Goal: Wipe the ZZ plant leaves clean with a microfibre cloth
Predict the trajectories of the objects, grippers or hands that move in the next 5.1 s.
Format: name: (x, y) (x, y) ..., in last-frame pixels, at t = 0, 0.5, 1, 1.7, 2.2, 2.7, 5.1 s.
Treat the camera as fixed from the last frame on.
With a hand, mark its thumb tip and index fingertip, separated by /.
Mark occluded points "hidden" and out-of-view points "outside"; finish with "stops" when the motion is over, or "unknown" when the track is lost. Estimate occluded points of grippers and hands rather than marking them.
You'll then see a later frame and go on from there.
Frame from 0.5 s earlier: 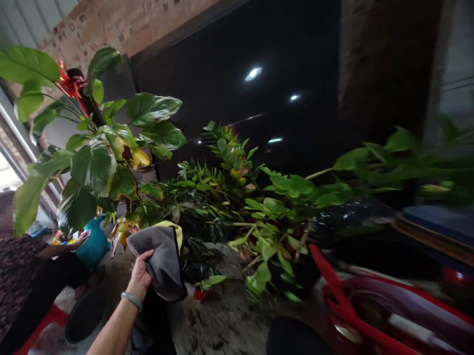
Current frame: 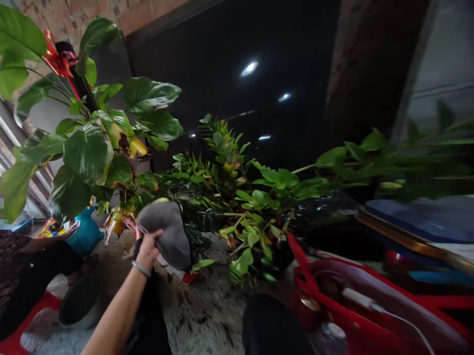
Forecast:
grey and yellow microfibre cloth: (159, 234) (167, 225) (146, 211) (164, 242) (183, 223) (189, 223) (166, 214)

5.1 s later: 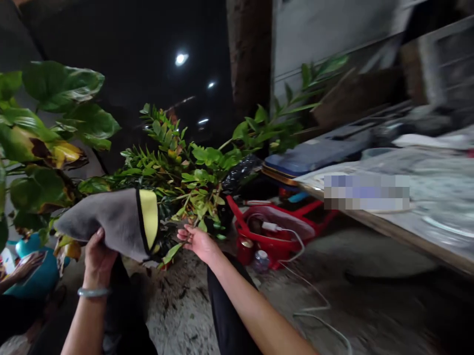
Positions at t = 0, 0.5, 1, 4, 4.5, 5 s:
grey and yellow microfibre cloth: (115, 223) (127, 220) (132, 231) (127, 220) (129, 218) (125, 213)
left hand: (108, 230)/(103, 227) (127, 228)/(123, 221) (129, 234)/(125, 229) (129, 236)/(121, 230) (126, 234)/(121, 229) (123, 231)/(115, 224)
right hand: (186, 228)/(184, 227) (191, 242)/(192, 239) (189, 243)/(189, 240) (181, 241)/(184, 238) (180, 244)/(183, 240) (179, 245)/(183, 242)

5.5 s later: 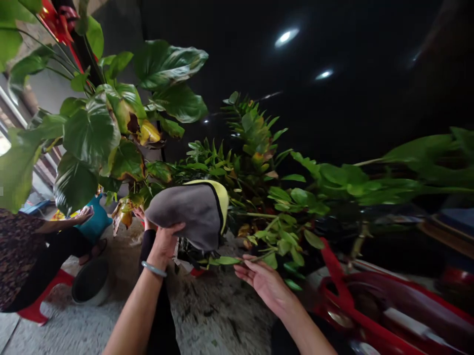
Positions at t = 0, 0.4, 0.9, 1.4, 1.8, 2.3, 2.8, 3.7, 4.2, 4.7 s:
grey and yellow microfibre cloth: (191, 211) (191, 258) (183, 267) (195, 245) (204, 229) (196, 220) (186, 209) (149, 217) (149, 234) (161, 228)
left hand: (187, 228)/(177, 216) (178, 255)/(178, 243) (171, 257)/(172, 247) unknown
right hand: (241, 260)/(243, 257) (240, 266)/(244, 265) (242, 267)/(245, 265) (242, 266)/(242, 261) (241, 265)/(242, 262) (242, 264)/(243, 261) (241, 264)/(243, 262) (242, 266)/(244, 263) (244, 267)/(245, 264) (247, 270)/(249, 266)

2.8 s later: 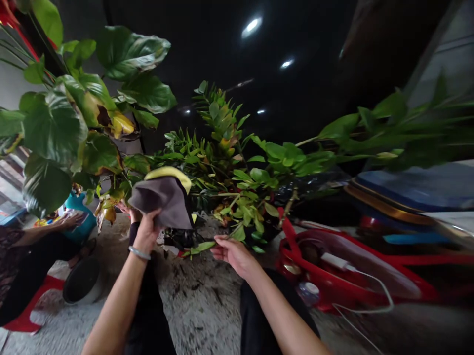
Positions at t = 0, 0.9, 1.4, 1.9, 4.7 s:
grey and yellow microfibre cloth: (163, 199) (130, 212) (131, 227) (140, 220) (139, 232)
left hand: (160, 213)/(154, 207) (124, 215)/(122, 210) (125, 225)/(122, 224) (126, 212)/(124, 211) (129, 231)/(125, 223)

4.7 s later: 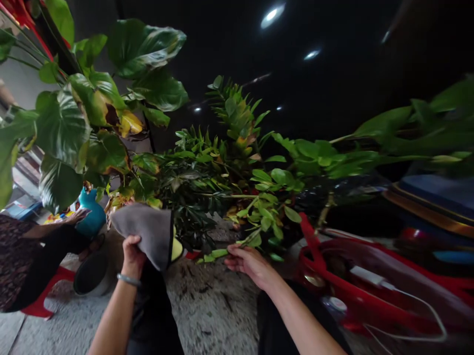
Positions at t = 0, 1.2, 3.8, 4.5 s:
grey and yellow microfibre cloth: (148, 233) hidden (190, 244) hidden

